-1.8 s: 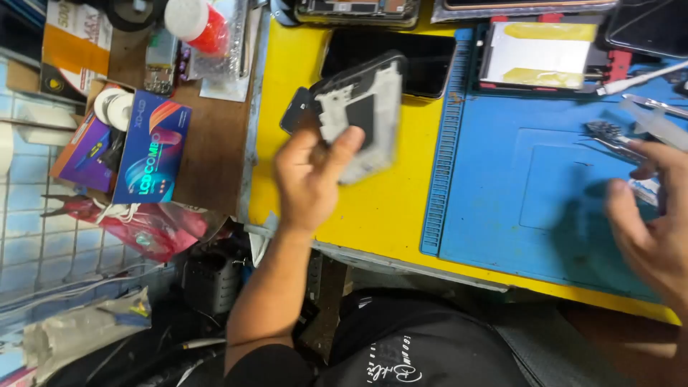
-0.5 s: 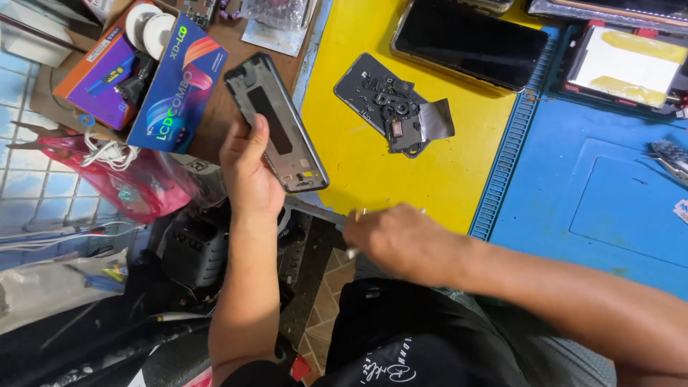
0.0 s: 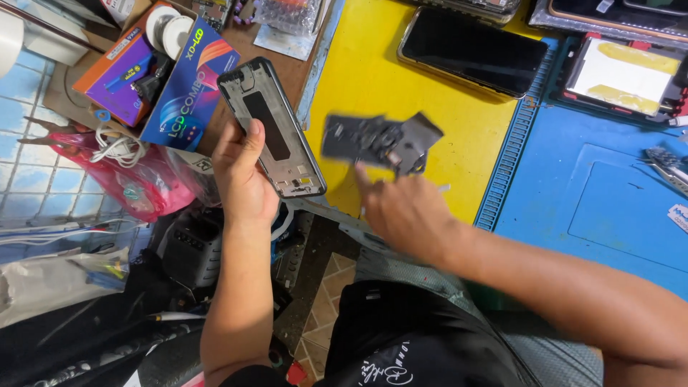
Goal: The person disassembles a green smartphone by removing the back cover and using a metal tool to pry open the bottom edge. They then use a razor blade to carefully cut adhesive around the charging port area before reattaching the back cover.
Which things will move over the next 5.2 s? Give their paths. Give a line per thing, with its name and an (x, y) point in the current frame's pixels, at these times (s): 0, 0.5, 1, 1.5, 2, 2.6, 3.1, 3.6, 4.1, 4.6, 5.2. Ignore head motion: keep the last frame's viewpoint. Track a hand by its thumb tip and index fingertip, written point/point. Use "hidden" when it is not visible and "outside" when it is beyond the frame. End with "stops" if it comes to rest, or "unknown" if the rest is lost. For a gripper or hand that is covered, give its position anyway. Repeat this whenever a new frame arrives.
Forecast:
opened phone body with exposed internals: (272, 127) (264, 124) (284, 113) (560, 107) (551, 180) (521, 212) (518, 213) (505, 213) stops
dark phone back cover with black inner parts: (376, 142) (383, 123) (372, 131) stops
straight silver tweezers: (414, 196) (415, 160) (418, 148) (521, 197) (603, 236) (552, 269) (538, 270) (387, 210) (395, 153) (347, 179) (367, 153)
left hand: (253, 117)/(248, 99) (251, 113)/(248, 100) (285, 100)/(287, 81) (325, 131)/(329, 119) (323, 196)/(323, 187) (332, 192)/(330, 191) (337, 184)/(338, 184) (375, 111)/(376, 110) (333, 193)/(329, 168) (331, 177)/(330, 175) (341, 126)/(340, 121)
right hand: (380, 212)/(367, 182) (388, 166)/(377, 157) (381, 144)/(389, 132) (555, 139)/(540, 152) (576, 211)/(578, 185) (537, 256)/(532, 213) (532, 263)/(526, 214) (389, 191)/(380, 189) (377, 139)/(396, 139) (345, 173)/(345, 172) (358, 134)/(373, 141)

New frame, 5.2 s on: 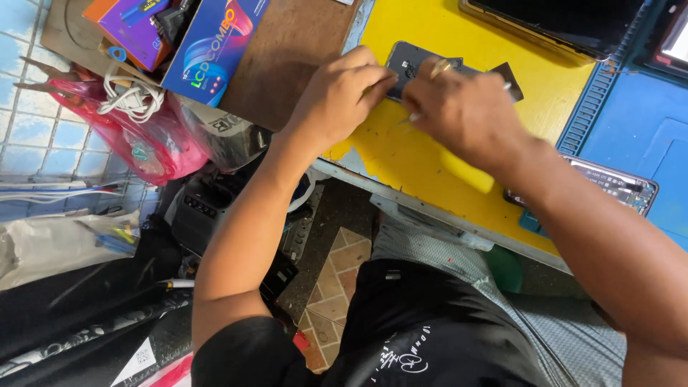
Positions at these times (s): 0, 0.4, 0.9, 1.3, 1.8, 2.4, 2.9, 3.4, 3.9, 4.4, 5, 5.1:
opened phone body with exposed internals: (589, 188) (589, 188) (589, 188) (589, 188) (589, 188) (594, 186) (577, 116) (438, 73) (431, 49) (439, 43) (430, 40) (430, 39)
dark phone back cover with black inner parts: (419, 67) (419, 67) (419, 67) (419, 67) (419, 67) (419, 67) (484, 72) (448, 67) (528, 38) hidden hidden hidden
straight silver tweezers: (417, 116) (396, 135) (407, 124) (532, 54) (639, 102) hidden hidden (562, 64) outside outside outside outside
left hand: (390, 83)/(387, 78) (363, 86)/(367, 84) (362, 87)/(364, 95) (360, 132)/(358, 137) (367, 132)/(371, 130) (440, 81)/(450, 70) (459, 117)/(439, 24) (417, 103)/(439, 44) (423, 79)/(429, 24) (527, 93)/(528, 81) (557, 86)/(568, 68) (675, 85)/(665, 83)
right hand: (409, 94)/(424, 103) (386, 125)/(387, 125) (397, 108)/(421, 114) (495, 76)/(514, 37) (609, 115)/(620, 89) (568, 233)/(595, 146) (556, 172)/(594, 93) (430, 115)/(469, 52) outside outside outside outside

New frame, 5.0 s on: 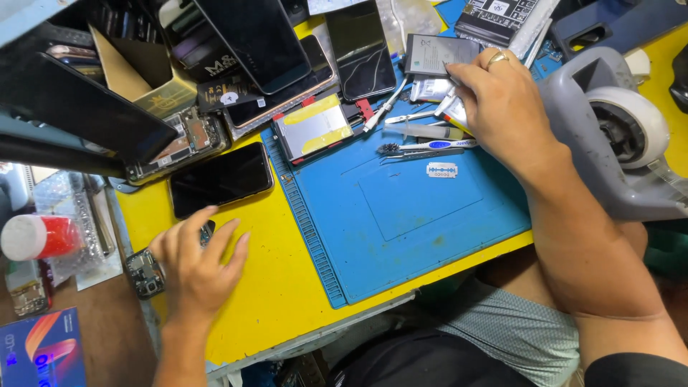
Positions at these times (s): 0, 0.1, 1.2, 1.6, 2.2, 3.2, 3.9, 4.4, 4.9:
green smartphone: (360, 52) (360, 52) (365, 49) (353, 118) (335, 159) (339, 172) (342, 183) (320, 168) (314, 177)
left hand: (243, 233)/(235, 223) (279, 198)/(274, 201) (405, 43)/(339, 9) (360, 105)/(370, 89) (298, 157)/(362, 139) (348, 213)/(327, 146) (300, 173)/(358, 161) (279, 172)/(338, 146) (273, 193)/(338, 149)
right hand: (460, 86)/(452, 66) (459, 87)/(453, 63) (444, 364)/(428, 369) unknown

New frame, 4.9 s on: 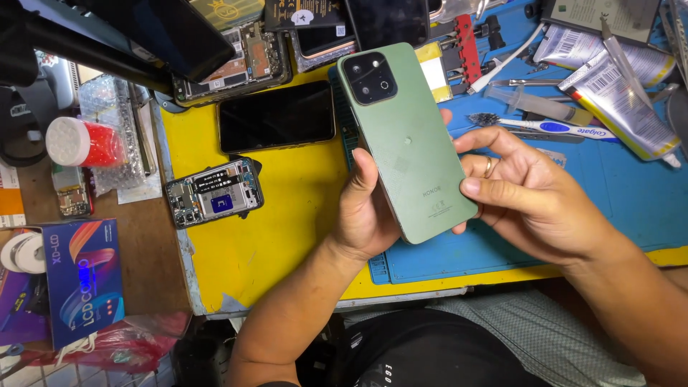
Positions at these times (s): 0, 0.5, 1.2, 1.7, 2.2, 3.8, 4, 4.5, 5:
green smartphone: (406, 143) (416, 204) (405, 174) (411, 189) (413, 195) (419, 211) (426, 215) (457, 225) (461, 228)
long thin metal pry tool: hidden hidden hidden hidden hidden (685, 54) (567, 156) (617, 231) (606, 251)
left hand: (359, 155)/(441, 112) (323, 117)/(399, 155) (356, 130)/(461, 139) (358, 127)/(465, 154) (363, 128)/(469, 156) (377, 145)/(476, 172) (385, 151)/(484, 182) (440, 184)/(506, 215) (452, 185)/(522, 199)
right hand: (467, 188)/(454, 150) (488, 204)/(454, 171) outside (586, 109)/(592, 127) (539, 85)/(549, 78) outside (537, 158)/(517, 174) (550, 222)/(570, 210) (545, 237)/(543, 231)

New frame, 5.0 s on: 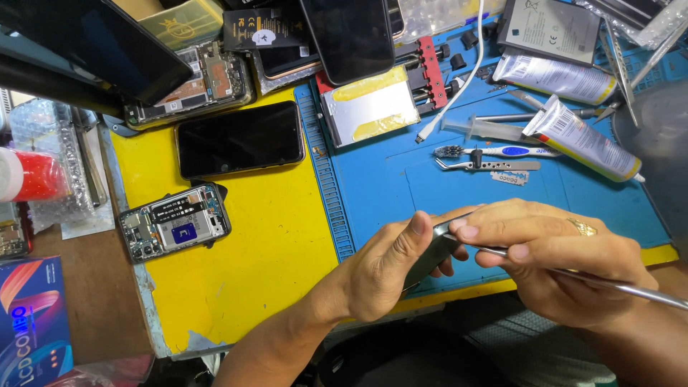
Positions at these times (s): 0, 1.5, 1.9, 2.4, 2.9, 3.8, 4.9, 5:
green smartphone: (432, 253) (434, 245) (435, 245) (417, 256) (428, 255) (436, 254) (452, 262) (453, 264)
long thin metal pry tool: (570, 273) (583, 206) (570, 163) (597, 251) (605, 276) (613, 292) (652, 188) (650, 182)
left hand: (420, 213)/(488, 218) (413, 201)/(462, 257) (419, 217)/(466, 252) (382, 229)/(465, 222) (392, 245)/(473, 225) (407, 257)/(478, 226) (424, 269)/(491, 236) (424, 270)/(492, 239)
right hand: (512, 260)/(510, 255) (475, 222)/(491, 212) (476, 217)/(503, 193) (513, 241)/(542, 236) (518, 258)/(536, 250) (526, 266)/(546, 266) (521, 243)/(553, 232) (524, 243)/(551, 234)

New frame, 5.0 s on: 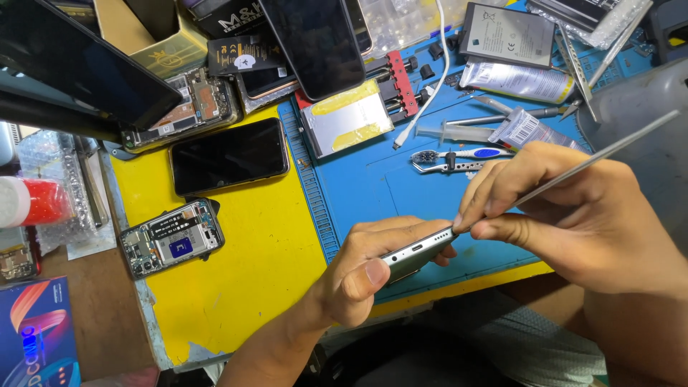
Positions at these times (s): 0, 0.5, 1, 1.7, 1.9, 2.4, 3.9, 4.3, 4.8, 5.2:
green smartphone: (415, 256) (403, 245) (416, 233) (432, 244) (431, 248) (431, 250) (429, 253) (429, 258) (428, 261) (430, 265)
long thin metal pry tool: (575, 170) (592, 214) (616, 188) (619, 192) (625, 206) (608, 288) (603, 293) (604, 233) (616, 280) (610, 285)
left hand: (382, 261)/(455, 232) (434, 265)/(454, 227) (441, 259)/(451, 224) (444, 251)/(460, 254) (439, 251)/(454, 260) (437, 262)/(453, 259) (431, 255)/(454, 267) (424, 253)/(453, 274) stops
right hand: (476, 233)/(499, 223) (492, 245)/(497, 232) (494, 235)/(511, 233) (489, 243)/(513, 233) (481, 250)/(506, 245) (488, 275)/(505, 271) (492, 285)/(506, 278) (480, 271)/(498, 261) (495, 287)/(515, 277) (487, 293)/(506, 284)

